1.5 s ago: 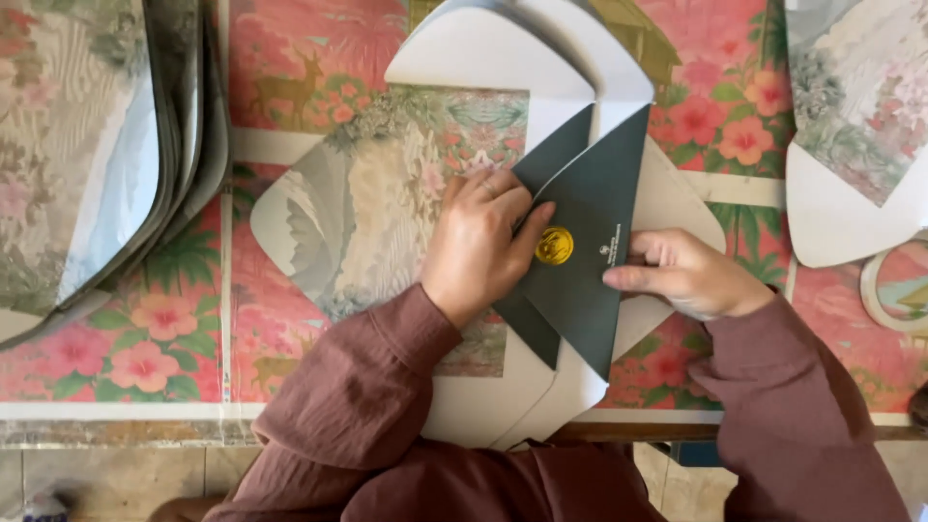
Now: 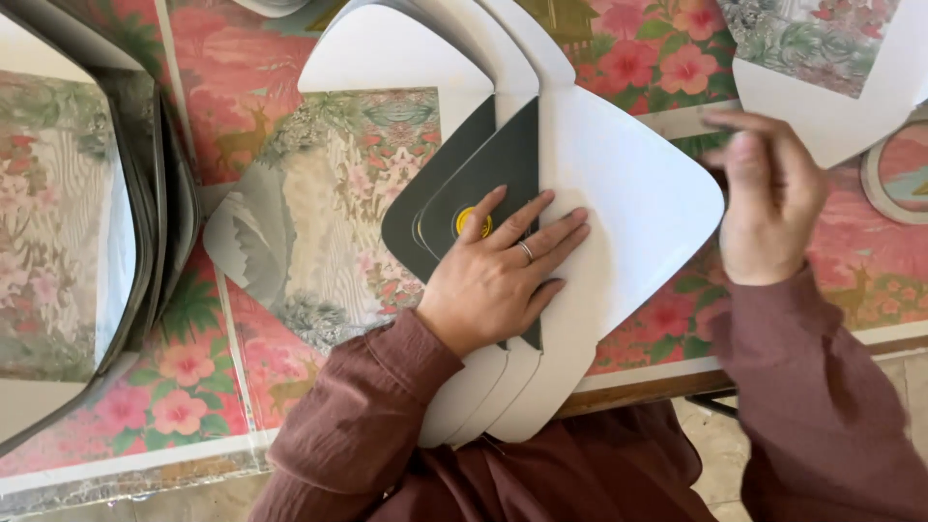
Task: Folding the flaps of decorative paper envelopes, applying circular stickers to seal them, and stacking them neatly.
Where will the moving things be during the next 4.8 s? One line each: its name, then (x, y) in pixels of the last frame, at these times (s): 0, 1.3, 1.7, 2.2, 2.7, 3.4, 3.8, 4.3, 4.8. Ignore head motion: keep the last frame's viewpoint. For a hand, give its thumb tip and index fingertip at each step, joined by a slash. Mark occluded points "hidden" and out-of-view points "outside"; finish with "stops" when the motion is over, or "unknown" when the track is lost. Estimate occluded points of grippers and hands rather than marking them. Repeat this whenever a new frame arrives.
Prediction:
batch of green envelopes with gold seals: (464, 225) (441, 217) (445, 210) (452, 219) (441, 232) (435, 215) (433, 221) (429, 222) (426, 230)
left hand: (563, 274)/(586, 228) (492, 187)/(466, 222) (489, 187)/(465, 222) (495, 187)/(474, 219) (557, 261)/(568, 264) (550, 255)/(570, 241) (518, 193)/(474, 201) (494, 180)/(469, 210) (490, 182)/(474, 206)
right hand: (724, 137)/(704, 120) (565, 175)/(557, 170) (561, 238)/(547, 232) (560, 308)/(565, 316) (633, 185)/(675, 145) (650, 142)/(630, 101) (546, 166)/(531, 117) (569, 133)/(564, 133) (562, 241)/(554, 244)

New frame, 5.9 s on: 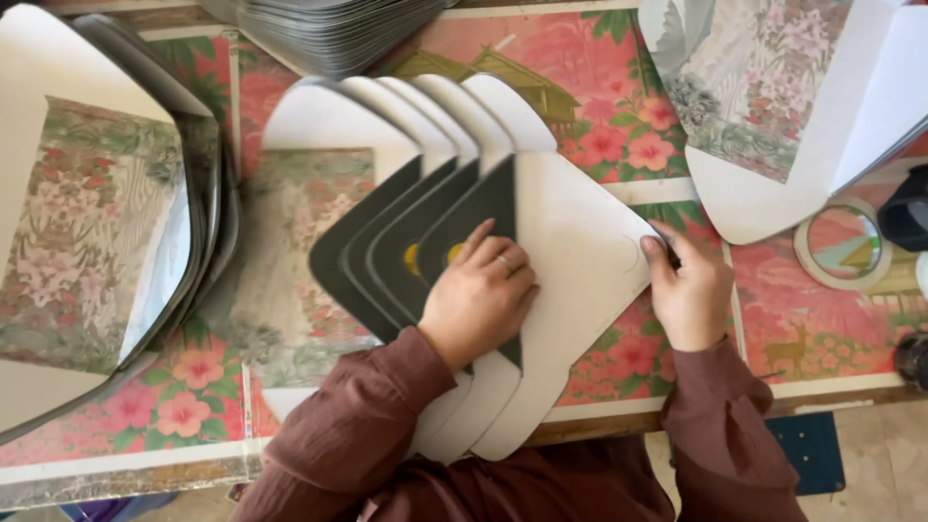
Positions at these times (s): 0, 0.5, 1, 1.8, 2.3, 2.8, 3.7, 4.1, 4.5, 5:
batch of green envelopes with gold seals: (435, 261) (426, 258) (426, 251) (428, 247) (413, 253) (412, 247) (431, 258) (406, 247) (409, 256) (410, 254)
left hand: (545, 289)/(531, 287) (551, 304)/(567, 277) (535, 292)/(549, 279) (494, 222)/(471, 244) (492, 223)/(474, 240) (495, 224)/(475, 242) (550, 295)/(572, 267) (537, 284)/(543, 275) (502, 225)/(476, 234) (492, 222)/(476, 235)
right hand: (645, 242)/(652, 223) (644, 239)/(649, 223) (594, 197)/(588, 158) (550, 186)/(538, 180) (543, 272)/(539, 266) (549, 344)/(544, 350) (699, 219)/(671, 205) (571, 205)/(569, 173) (568, 178)/(561, 165) (555, 186)/(554, 181)

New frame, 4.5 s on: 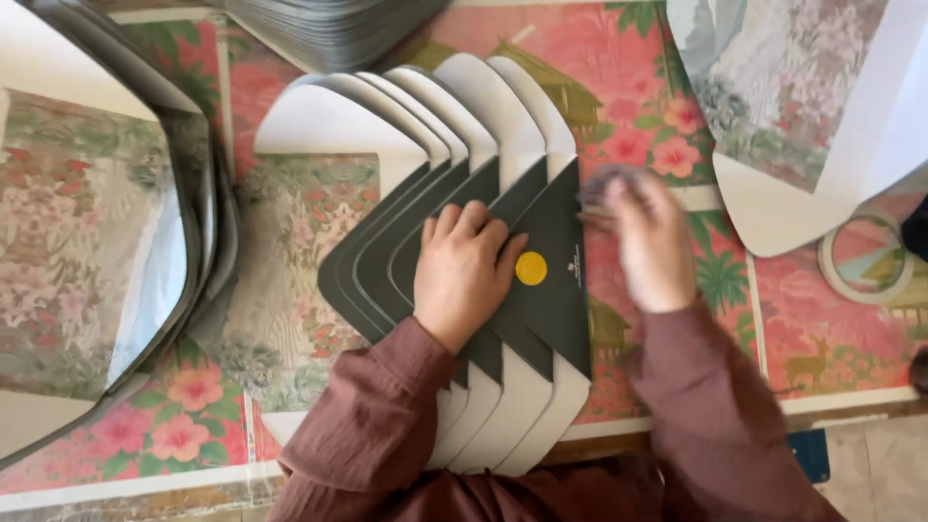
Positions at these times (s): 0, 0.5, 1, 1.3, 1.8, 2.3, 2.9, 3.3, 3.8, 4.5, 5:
batch of green envelopes with gold seals: (420, 268) (419, 263) (418, 260) (411, 266) (418, 272) outside outside outside outside outside hidden
stack of unfolded floral-lined envelopes: (798, 94) (798, 94) (798, 94) (798, 94) (798, 94) (798, 94) (823, 79) (832, 106) (600, 218) (588, 222) (500, 272)
left hand: (523, 238)/(494, 247) (511, 234)/(493, 247) (510, 234)/(495, 246) (513, 235)/(494, 245) (389, 278)/(392, 221) (553, 328)/(560, 276) (488, 314)/(493, 309) (523, 173)/(458, 84) (398, 170)/(402, 141) (426, 249)/(408, 221) (434, 362)/(433, 360)
right hand: (593, 187)/(584, 173) (575, 193)/(572, 187) (572, 299)/(578, 300) (568, 356)/(566, 355) (513, 376)/(566, 278) (788, 250)/(782, 219) outside outside (837, 239)/outside (732, 244)/(767, 211) (639, 249)/(691, 273)

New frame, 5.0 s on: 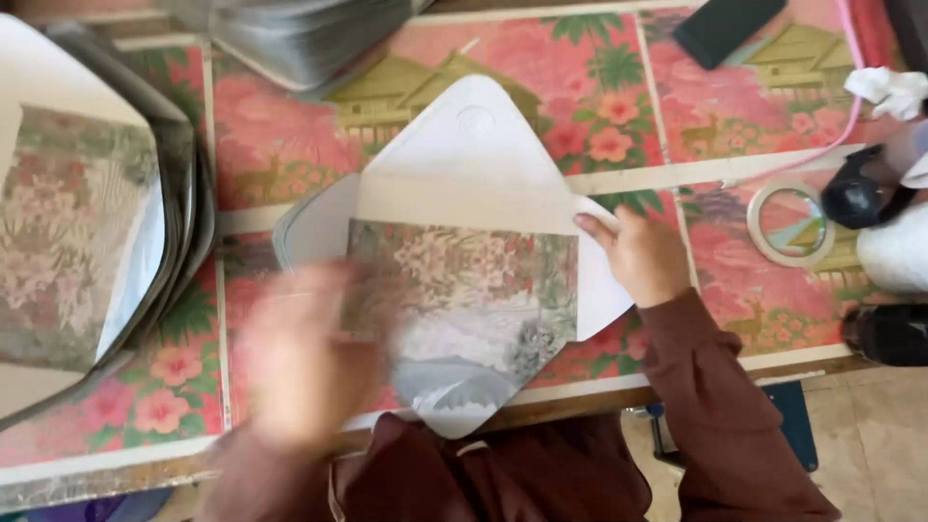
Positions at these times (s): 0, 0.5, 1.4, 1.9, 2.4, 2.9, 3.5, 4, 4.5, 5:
stack of unfolded floral-lined envelopes: (464, 261) (459, 257) (459, 257) (458, 252) (447, 243) (456, 243) (421, 261) (422, 262) (417, 255) (414, 266)
left hand: (378, 311)/(376, 308) (554, 305)/(573, 284) (511, 242)/(505, 250) (525, 242)/(496, 266) (516, 239)/(488, 265) (519, 235)/(494, 260) (528, 282)/(534, 288) (546, 296)/(565, 279) (538, 265)/(516, 268) (520, 273)/(530, 234)
right hand: (580, 227)/(628, 246) (611, 252)/(628, 228) (545, 234)/(559, 194) (569, 217)/(566, 216) (553, 288)/(546, 279) (552, 355)/(571, 358) (605, 248)/(619, 221) (628, 216)/(613, 194) (564, 218)/(566, 189) (603, 252)/(616, 221)

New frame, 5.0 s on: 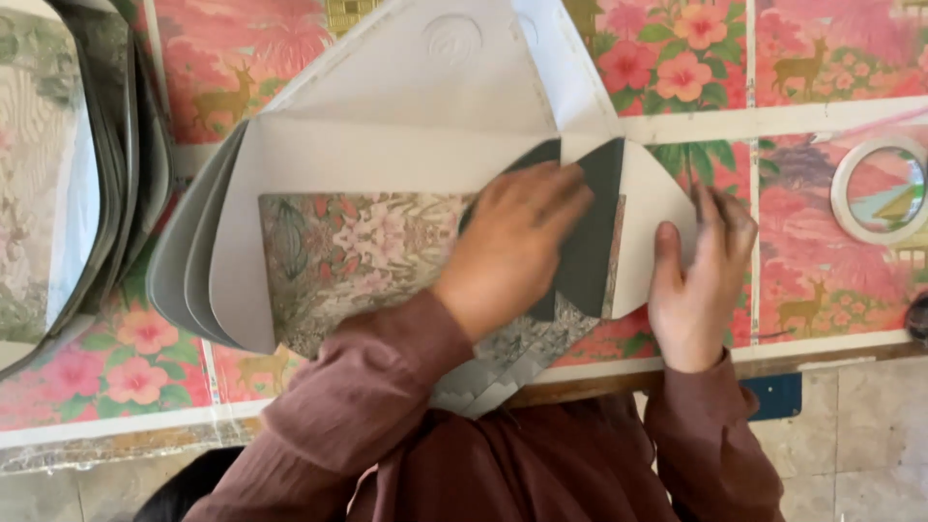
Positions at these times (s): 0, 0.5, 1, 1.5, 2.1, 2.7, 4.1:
stack of unfolded floral-lined envelopes: (428, 218) (418, 220) (420, 219) (418, 208) (418, 222) (408, 215) (390, 211)
left hand: (560, 237)/(580, 190) (599, 298)/(621, 265) (589, 277)/(596, 265) (569, 227)/(538, 246) (612, 283)/(608, 280) (592, 274)/(610, 255) (542, 183)/(526, 209)
right hand: (668, 216)/(693, 178) (673, 214)/(698, 187) (682, 166)/(670, 122) (598, 167)/(610, 122) (659, 210)/(699, 178) (763, 176)/(706, 146) (601, 228)/(604, 224)

